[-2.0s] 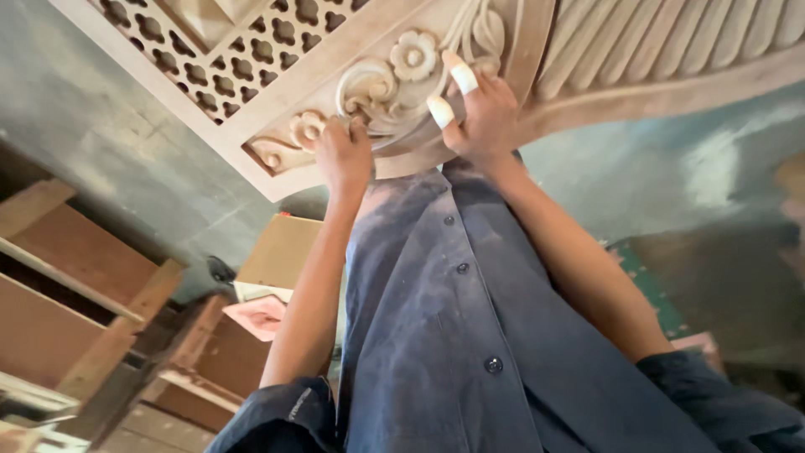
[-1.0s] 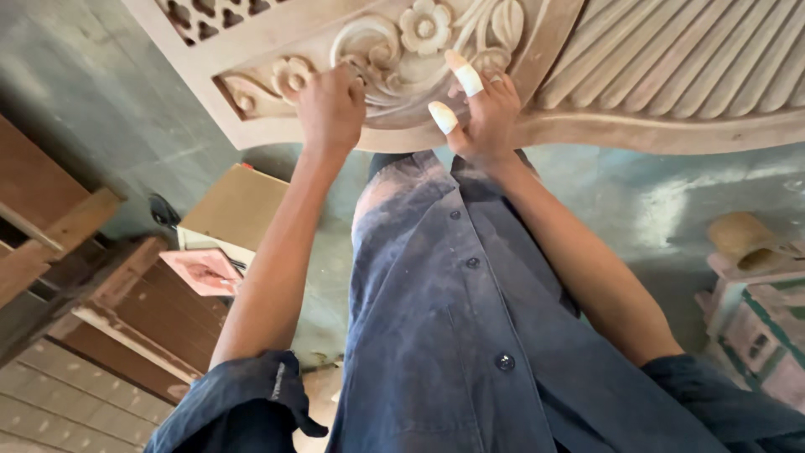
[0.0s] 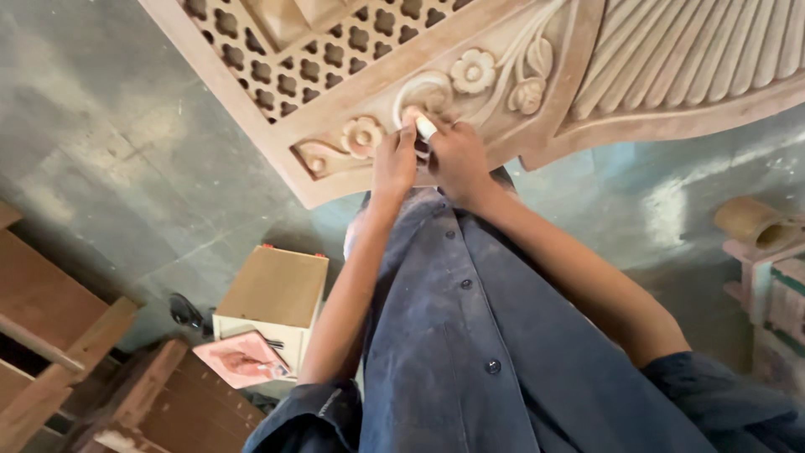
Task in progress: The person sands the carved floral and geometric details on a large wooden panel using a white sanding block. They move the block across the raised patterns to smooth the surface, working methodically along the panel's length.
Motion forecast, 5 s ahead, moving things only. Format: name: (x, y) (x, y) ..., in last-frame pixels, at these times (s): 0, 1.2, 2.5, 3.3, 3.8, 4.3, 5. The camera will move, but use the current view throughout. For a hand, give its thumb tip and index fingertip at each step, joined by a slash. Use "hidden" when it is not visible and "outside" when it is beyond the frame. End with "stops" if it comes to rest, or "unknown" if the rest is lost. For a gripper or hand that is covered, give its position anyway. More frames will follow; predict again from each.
small grey sandpaper piece: (420, 141) (395, 135) hidden (417, 111) (433, 114) hidden hidden
left hand: (409, 124)/(416, 145) (363, 125)/(378, 134) (390, 137)/(383, 118) (377, 129)/(375, 124) (375, 132)/(374, 125) (377, 127)/(374, 123) (361, 120)/(361, 124)
right hand: (427, 152)/(414, 116) (417, 140)/(415, 135) (441, 121)/(419, 108) (440, 149)/(430, 133) (443, 146)/(428, 121) (441, 135)/(419, 110) (414, 130)/(415, 122)

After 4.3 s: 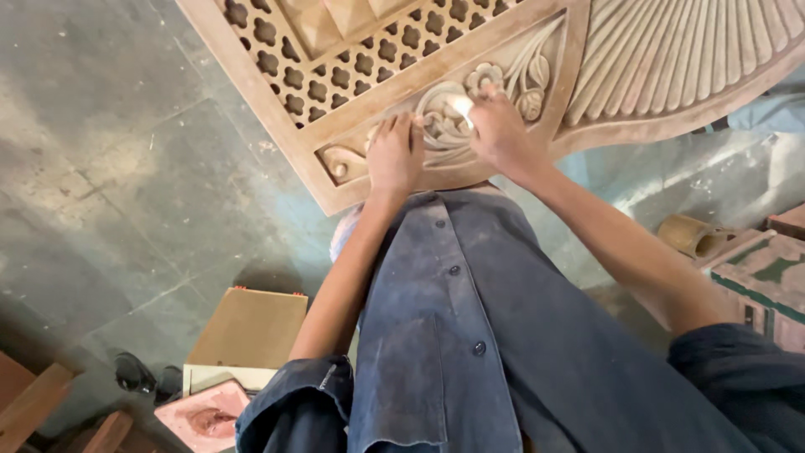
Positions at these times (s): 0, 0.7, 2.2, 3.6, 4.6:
left hand: (418, 121)/(413, 119) (410, 112)/(405, 118) (405, 112)/(400, 119) (400, 112)/(397, 118) (398, 113)/(396, 117)
right hand: (476, 130)/(456, 107) (444, 129)/(444, 122) (453, 151)/(431, 128) (461, 139)/(441, 115) (473, 131)/(478, 122)

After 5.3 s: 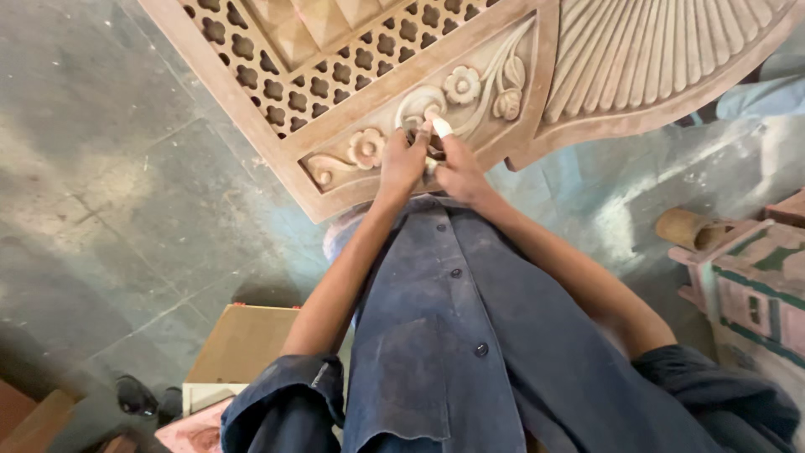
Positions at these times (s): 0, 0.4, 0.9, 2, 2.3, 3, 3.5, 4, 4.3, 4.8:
left hand: (423, 125)/(417, 138) (436, 134)/(438, 135) (425, 106)/(419, 108) (418, 110)/(420, 108) (421, 109)/(424, 107) (423, 133)/(419, 142) (408, 126)/(402, 119) (404, 129)/(397, 132) (449, 98)/(441, 97) (451, 107)/(438, 108)
right hand: (426, 158)/(424, 121) (504, 117)/(515, 99) (484, 136)/(502, 104) (480, 130)/(499, 100) (479, 132)/(502, 103) (479, 135)/(502, 108) (479, 136)/(502, 108) (477, 135)/(502, 107) (475, 144)/(499, 112) (474, 145)/(500, 114)

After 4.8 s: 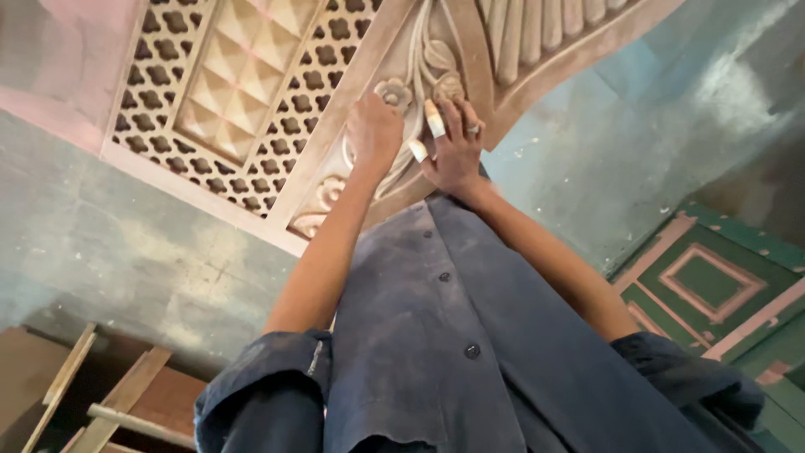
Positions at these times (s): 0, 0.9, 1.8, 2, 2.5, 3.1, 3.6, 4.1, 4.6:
left hand: (384, 105)/(375, 109) (385, 103)/(380, 106) (393, 129)/(383, 118) (393, 130)/(382, 119) (379, 109)/(377, 98) (373, 124)/(383, 115) (360, 116)/(363, 96) (365, 125)/(362, 113) (358, 126)/(351, 112)
right hand: (413, 142)/(428, 103) (414, 154)/(427, 113) (443, 112)/(453, 72) (443, 113)/(453, 69) (442, 111)/(452, 68) (447, 113)/(450, 68) (447, 107)/(452, 63) (445, 103)/(453, 59) (446, 98)/(456, 55)

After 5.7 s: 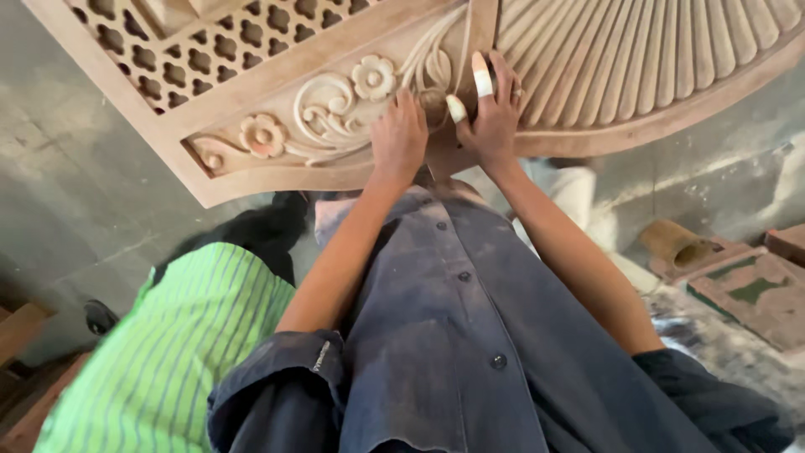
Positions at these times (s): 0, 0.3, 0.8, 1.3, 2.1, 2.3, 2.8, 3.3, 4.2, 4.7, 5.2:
small grey sandpaper piece: (413, 96) (410, 100) (423, 76) (425, 72) (424, 75) (424, 79) (286, 137) (202, 149) (277, 172) (260, 175) (264, 175)
left hand: (415, 102)/(404, 94) (416, 111)/(406, 101) (427, 81)/(413, 79) (433, 83)/(421, 87) (422, 79)/(410, 83) (429, 86)/(415, 95) (290, 137)/(280, 138) (217, 145)/(214, 154) (295, 159)/(296, 148) (273, 171)/(283, 163) (258, 164)/(268, 163)
right hand: (450, 94)/(479, 53) (451, 96)/(478, 53) (456, 97)/(481, 55) (458, 92)/(478, 53) (478, 109)/(490, 74) (486, 113)/(493, 70) (493, 118)/(496, 76) (451, 83)/(466, 36) (302, 202)/(262, 166) (275, 188)/(247, 169) (286, 192)/(247, 171)

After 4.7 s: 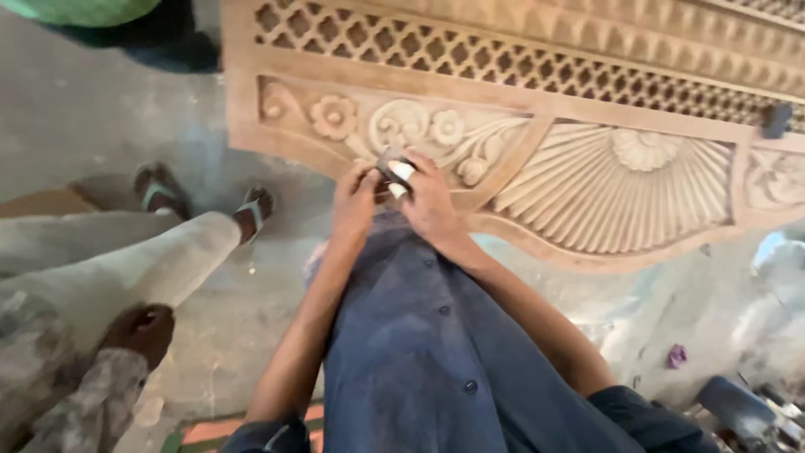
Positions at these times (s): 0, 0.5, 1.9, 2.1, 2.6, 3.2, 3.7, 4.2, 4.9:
small grey sandpaper piece: (390, 169) (400, 172) (363, 102) (365, 132) (344, 105) (330, 129) (316, 154) (299, 176) (402, 121)
left hand: (389, 171)/(397, 170) (392, 160)/(400, 164) (332, 145)/(341, 140) (331, 143)/(338, 137) (327, 142)/(324, 132) (348, 142)/(340, 132) (419, 91)/(423, 87) (456, 109)/(453, 108) (343, 141)/(338, 131)
right hand: (411, 187)/(406, 162) (415, 195)/(403, 162) (391, 130)/(376, 113) (390, 140)/(376, 129) (370, 139)/(355, 113) (397, 123)/(380, 104) (377, 191)/(361, 171) (359, 217)/(339, 198) (427, 162)/(411, 134)

